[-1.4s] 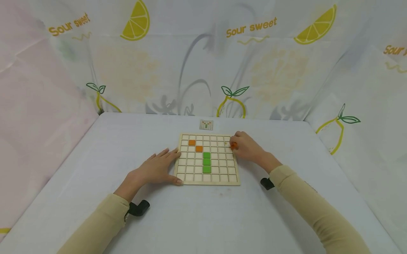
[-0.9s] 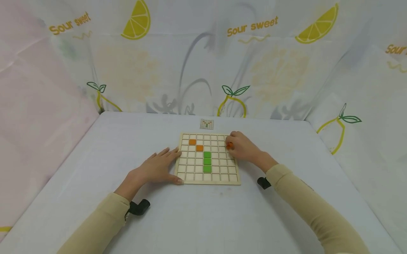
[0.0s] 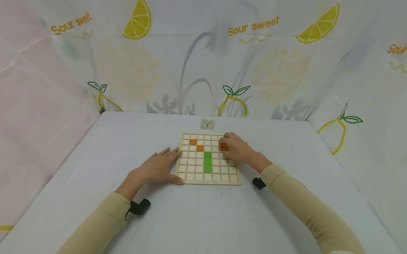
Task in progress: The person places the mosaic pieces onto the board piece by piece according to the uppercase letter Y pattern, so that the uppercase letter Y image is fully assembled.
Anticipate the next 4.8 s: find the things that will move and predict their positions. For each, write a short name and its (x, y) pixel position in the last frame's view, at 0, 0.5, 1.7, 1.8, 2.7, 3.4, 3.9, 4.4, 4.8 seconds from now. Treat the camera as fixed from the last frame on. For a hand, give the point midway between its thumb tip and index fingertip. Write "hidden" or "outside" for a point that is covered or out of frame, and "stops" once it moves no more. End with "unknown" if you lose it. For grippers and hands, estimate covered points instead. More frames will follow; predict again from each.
orange square mosaic tile: (224, 147) (220, 147) (215, 149) stops
right hand: (220, 151) (216, 151) (211, 150) (211, 150) (215, 151) (227, 149) (232, 148) (237, 147) (240, 148)

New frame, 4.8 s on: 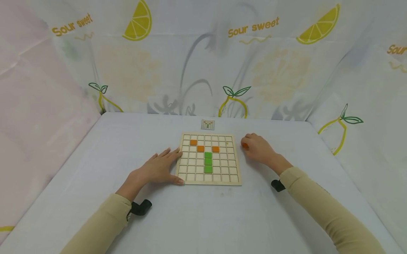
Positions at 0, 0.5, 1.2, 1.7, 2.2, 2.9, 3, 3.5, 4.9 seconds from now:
orange square mosaic tile: (244, 145) (245, 145) (245, 145) (243, 145) (240, 144) (236, 143) (235, 143) (232, 144) (226, 144)
right hand: (241, 148) (242, 148) (241, 147) (239, 147) (237, 147) (233, 146) (232, 147) (229, 147) (221, 146)

